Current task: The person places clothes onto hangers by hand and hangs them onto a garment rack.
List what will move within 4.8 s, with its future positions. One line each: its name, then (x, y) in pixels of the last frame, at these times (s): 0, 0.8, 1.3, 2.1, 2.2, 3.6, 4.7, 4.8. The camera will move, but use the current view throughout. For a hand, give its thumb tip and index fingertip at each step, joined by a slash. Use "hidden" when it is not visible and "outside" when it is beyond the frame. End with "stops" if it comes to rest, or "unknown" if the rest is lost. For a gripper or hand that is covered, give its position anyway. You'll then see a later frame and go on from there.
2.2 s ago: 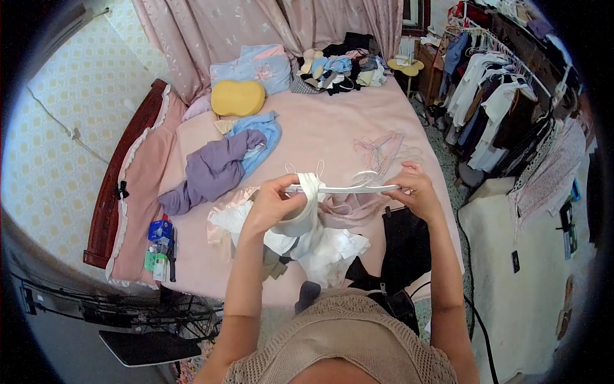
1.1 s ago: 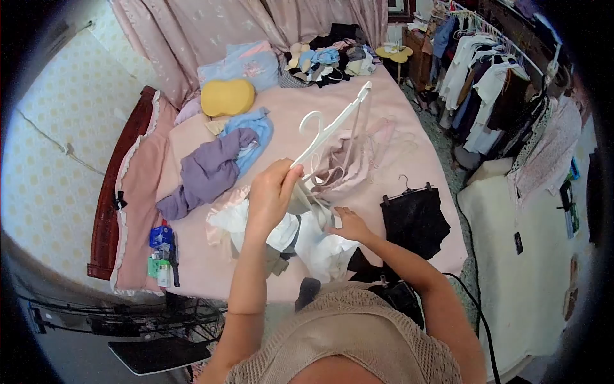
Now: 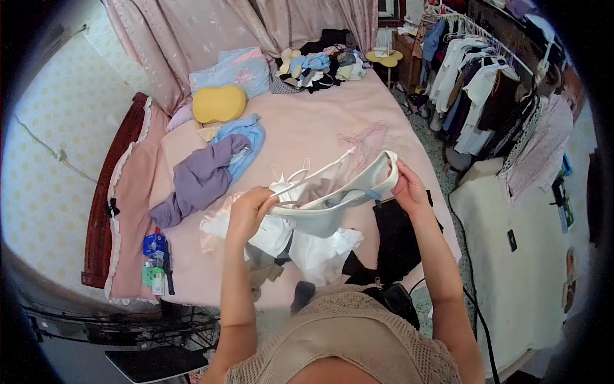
white plastic hanger: (312, 177) (315, 195) (310, 194) (345, 192) (348, 190) (310, 225) (301, 281) (303, 277)
white tank top with blue tag: (326, 213) (319, 225) (319, 227) (334, 201) (338, 198) (292, 229) hidden hidden
white thin-strap camisole: (288, 187) (288, 187) (288, 187) (287, 184) (290, 189) (297, 177) (310, 226) (308, 215)
dusty pink camisole: (328, 186) (316, 206) (315, 206) (344, 187) (349, 183) hidden (293, 268) (303, 265)
left hand: (275, 199)/(273, 199) (285, 209)/(282, 207) (282, 204)/(280, 204) (299, 186)/(300, 189) (304, 188)/(303, 189) (320, 190)/(337, 191) (313, 212)/(309, 207) (296, 195)/(291, 190)
right hand: (402, 163)/(391, 157) (359, 180)/(357, 166) (352, 192)/(353, 185) (360, 198)/(366, 194) (366, 194)/(369, 192) (323, 227)/(325, 219) (334, 278)/(334, 269) (338, 270)/(340, 260)

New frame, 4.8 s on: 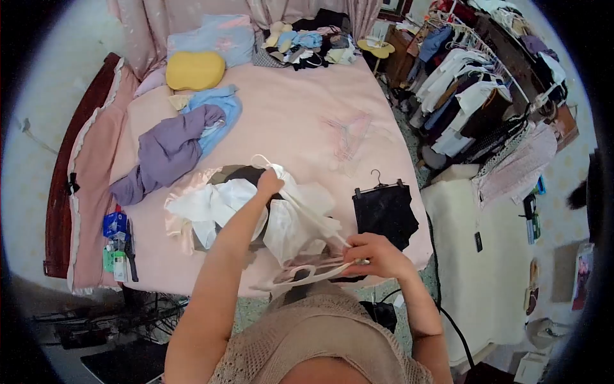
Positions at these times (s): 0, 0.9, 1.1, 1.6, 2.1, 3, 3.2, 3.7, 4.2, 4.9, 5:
white plastic hanger: (309, 279) (376, 171) (387, 165) (386, 161) (387, 167) (365, 151) (368, 158) (373, 164) (396, 235) (410, 198) (412, 197)
white tank top with blue tag: hidden (375, 221) (379, 218) (384, 221) (381, 224) (353, 212) (356, 210) (350, 217) (380, 253) (419, 208) (421, 201)
white thin-strap camisole: (305, 206) (339, 181) (348, 177) (326, 190) (357, 190) (355, 174) (357, 178) (358, 193) (392, 227) (413, 183) (415, 176)
dusty pink camisole: (309, 266) (386, 205) (390, 199) (391, 200) (386, 202) (353, 187) (355, 191) (377, 221) (393, 244) (417, 195) (416, 190)
left hand: (281, 179)/(275, 173) (296, 125)/(308, 121) (291, 111)/(297, 100) (329, 143)/(338, 133) (348, 173)/(349, 162) (323, 153)/(325, 153) (329, 158)/(332, 158) (334, 151)/(339, 149) (367, 228)/(366, 224) (412, 193)/(411, 200) (413, 192)/(412, 200)
right hand: (348, 272)/(350, 262) (416, 192)/(421, 187) (424, 188)/(430, 184) (423, 184)/(429, 179) (421, 185)/(424, 178) (440, 165)/(435, 146) (409, 177)/(405, 152) (401, 184)/(403, 179) (420, 249)/(421, 245) (426, 190)/(420, 190) (413, 191)/(411, 189)

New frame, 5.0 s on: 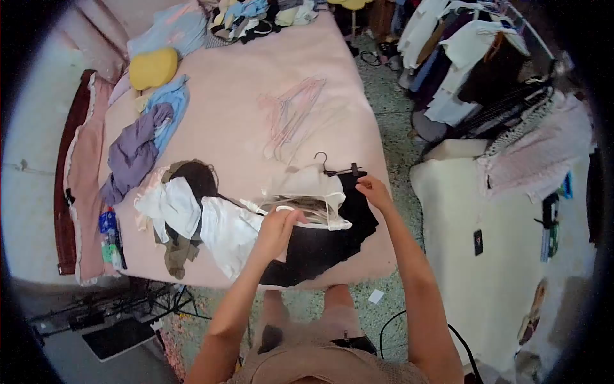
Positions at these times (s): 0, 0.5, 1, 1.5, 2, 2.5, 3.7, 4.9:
white plastic hanger: (297, 217) (309, 214) (297, 232) (289, 289) (420, 318) (527, 244) (521, 55) (517, 38)
white tank top with blue tag: (317, 223) (317, 215) (307, 235) (309, 332) (379, 358) (501, 297) (509, 67) (501, 29)
white thin-strap camisole: (305, 184) (314, 178) (307, 192) (342, 290) hidden hidden hidden hidden
dusty pink camisole: (309, 205) (309, 202) (297, 219) (303, 307) hidden hidden hidden hidden
black shorts on clip hanger: (350, 209) (348, 203) (349, 213) hidden hidden hidden (531, 60) (531, 34)
left hand: (297, 212)/(303, 221) (290, 207)/(299, 218) (274, 223)/(283, 234) (297, 282)/(307, 271) (466, 307)/(478, 276) (548, 225)/(543, 218) (537, 57)/(538, 66) (536, 41)/(537, 48)
right hand: (356, 186)/(357, 182) (346, 174)/(360, 165) (347, 183)/(350, 181) (440, 222)/(442, 223) (472, 332)/(476, 329) (534, 266)/(536, 261) (515, 92)/(522, 80) (522, 51)/(526, 47)

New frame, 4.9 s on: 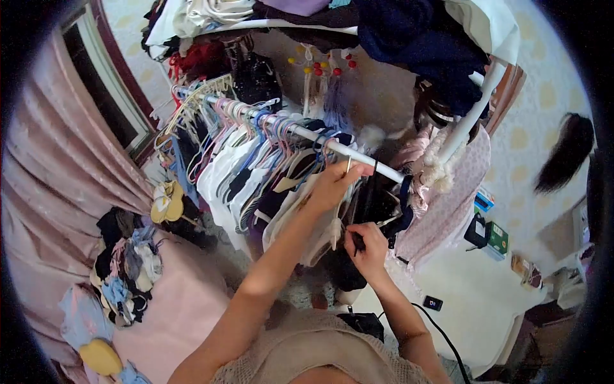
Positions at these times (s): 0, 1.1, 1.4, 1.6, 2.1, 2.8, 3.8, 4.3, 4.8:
white plastic hanger: (331, 206) (163, 213) (136, 200) (130, 193) (136, 186) (180, 162) (230, 130) (236, 123) (219, 123)
white tank top with blue tag: (302, 235) (142, 224) (115, 221) (111, 219) (117, 204) (164, 192) (207, 168) (213, 171) (199, 167)
black shorts on clip hanger: (350, 269) (148, 236) (127, 228) (121, 217) (121, 208) (151, 184) (186, 180) (193, 183) (186, 182)
bunch of shirts on hangers: (269, 182) (269, 182) (269, 182) (298, 188) (322, 201) (316, 201) (287, 192) (263, 185) (246, 178)
left hand: (361, 169)/(368, 169) (165, 208)/(164, 226) (127, 196)/(128, 214) (125, 186)/(125, 204) (132, 182)/(134, 200) (190, 121)/(199, 136) (238, 106)/(239, 103) (241, 110)/(239, 102) (233, 108)/(230, 102)
right hand: (349, 234)/(352, 229) (157, 255)/(150, 242) (184, 201)/(182, 190) (197, 170)/(192, 157) (225, 180)/(235, 162) (232, 188)/(240, 169) (222, 194)/(231, 177) (215, 195)/(227, 172) (206, 142)/(217, 140)

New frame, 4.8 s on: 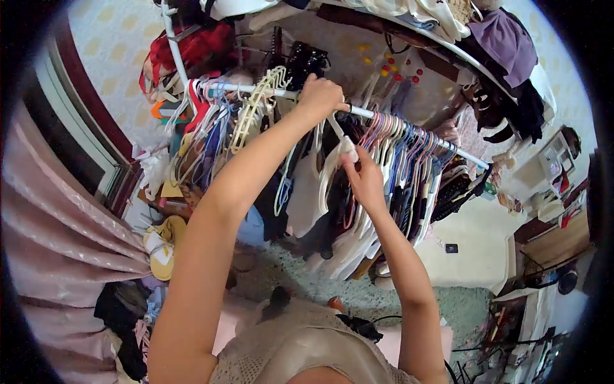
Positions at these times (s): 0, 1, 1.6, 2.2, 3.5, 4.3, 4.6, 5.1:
white plastic hanger: (337, 130) (331, 134) (330, 137) (321, 139) (308, 142) (321, 138) hidden hidden
white tank top with blue tag: (309, 192) (315, 180) (312, 179) (312, 184) (304, 185) (319, 174) hidden hidden
bunch of shirts on hangers: (391, 197) (391, 197) (391, 197) (391, 197) (391, 197) (376, 193) (359, 188) (344, 169)
left hand: (344, 111)/(329, 102) (315, 166)/(318, 162) (310, 156)/(315, 156) (328, 141)/(331, 141) (312, 133)/(311, 136) (376, 194)/(380, 168) (379, 198)/(380, 171) (478, 256)/(484, 243)
right hand: (345, 157)/(353, 152) (327, 154)/(334, 154) (318, 177)/(328, 153) (324, 178)/(334, 163) (324, 185)/(336, 161) (413, 194)/(430, 187) (410, 199)/(432, 189) (432, 274)/(443, 256)

